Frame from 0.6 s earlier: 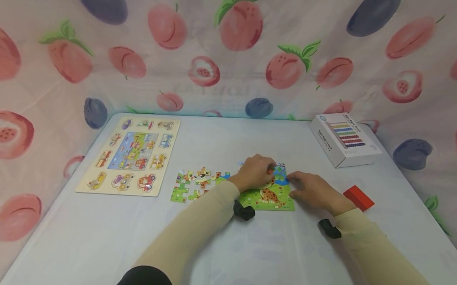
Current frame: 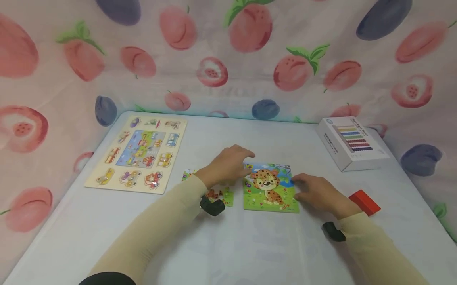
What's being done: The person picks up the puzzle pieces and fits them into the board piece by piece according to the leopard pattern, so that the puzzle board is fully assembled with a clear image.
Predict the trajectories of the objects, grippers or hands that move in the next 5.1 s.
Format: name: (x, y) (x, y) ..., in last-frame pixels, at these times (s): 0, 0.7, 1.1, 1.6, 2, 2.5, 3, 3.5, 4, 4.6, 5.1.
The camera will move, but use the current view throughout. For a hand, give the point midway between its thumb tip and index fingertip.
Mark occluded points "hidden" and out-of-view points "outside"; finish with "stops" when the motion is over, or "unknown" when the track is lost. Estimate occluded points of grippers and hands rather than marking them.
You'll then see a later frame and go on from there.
green puzzle piece with leopard cheek: (187, 174) (187, 174) (187, 174) (187, 174) (190, 175) (191, 174) (190, 172) (207, 171) (231, 176) (247, 182) (252, 181)
left hand: (254, 164) (212, 164) (196, 171) (187, 173) (187, 173) (187, 173) (185, 172) (201, 171) (226, 175) (244, 182) (251, 183)

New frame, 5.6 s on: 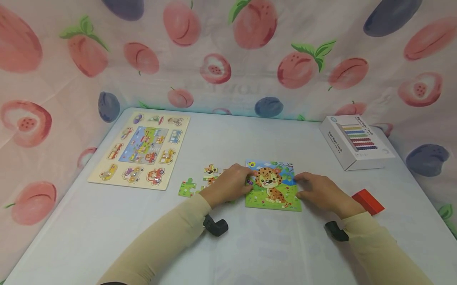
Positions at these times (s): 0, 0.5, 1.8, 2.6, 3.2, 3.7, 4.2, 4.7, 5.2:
left hand: (254, 180) (255, 180) (257, 182) (256, 181) (242, 176) (220, 171) (212, 174) stops

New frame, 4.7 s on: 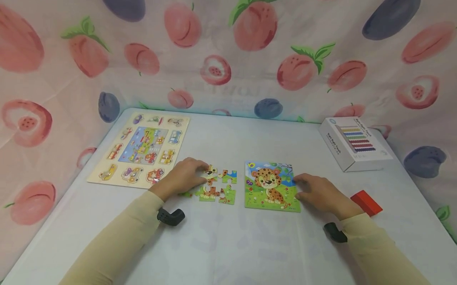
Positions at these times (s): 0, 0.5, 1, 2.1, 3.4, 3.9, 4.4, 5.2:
leopard face puzzle piece: (211, 172) (210, 171) (213, 169) (243, 181) (263, 179) (268, 182) stops
left hand: (209, 174) (209, 174) (212, 171) (242, 181) (260, 184) (266, 185) stops

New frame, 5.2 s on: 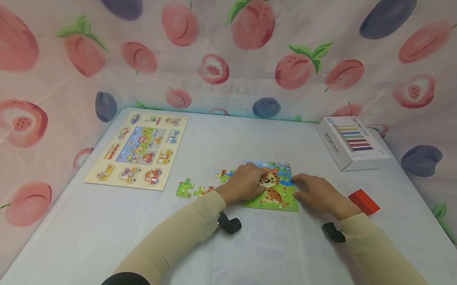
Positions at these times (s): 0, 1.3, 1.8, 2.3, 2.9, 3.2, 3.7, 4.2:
left hand: (267, 183) (271, 188) (272, 188) (273, 184) (254, 174) (241, 170) (229, 172) (226, 175)

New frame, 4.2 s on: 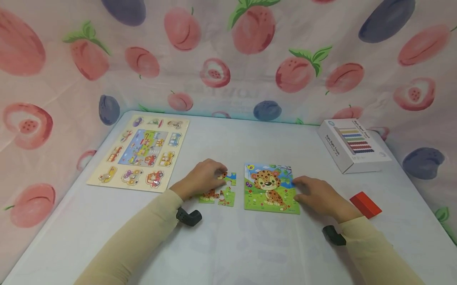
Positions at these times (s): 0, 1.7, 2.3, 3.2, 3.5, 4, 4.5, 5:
blue and green pond puzzle piece: (229, 178) (229, 177) (242, 180) (271, 180) (277, 183) (283, 184) (286, 185) (287, 185)
left hand: (227, 177) (228, 178) (241, 180) (266, 186) (270, 187) (278, 188) (282, 187) (283, 186)

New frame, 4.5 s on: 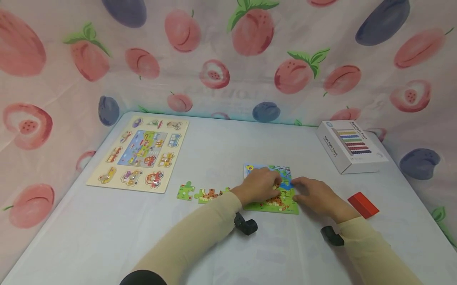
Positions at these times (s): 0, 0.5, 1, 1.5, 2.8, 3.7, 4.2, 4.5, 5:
left hand: (281, 188) (282, 186) (281, 186) (280, 186) (280, 185) (253, 173) (233, 170) (219, 172) (199, 179)

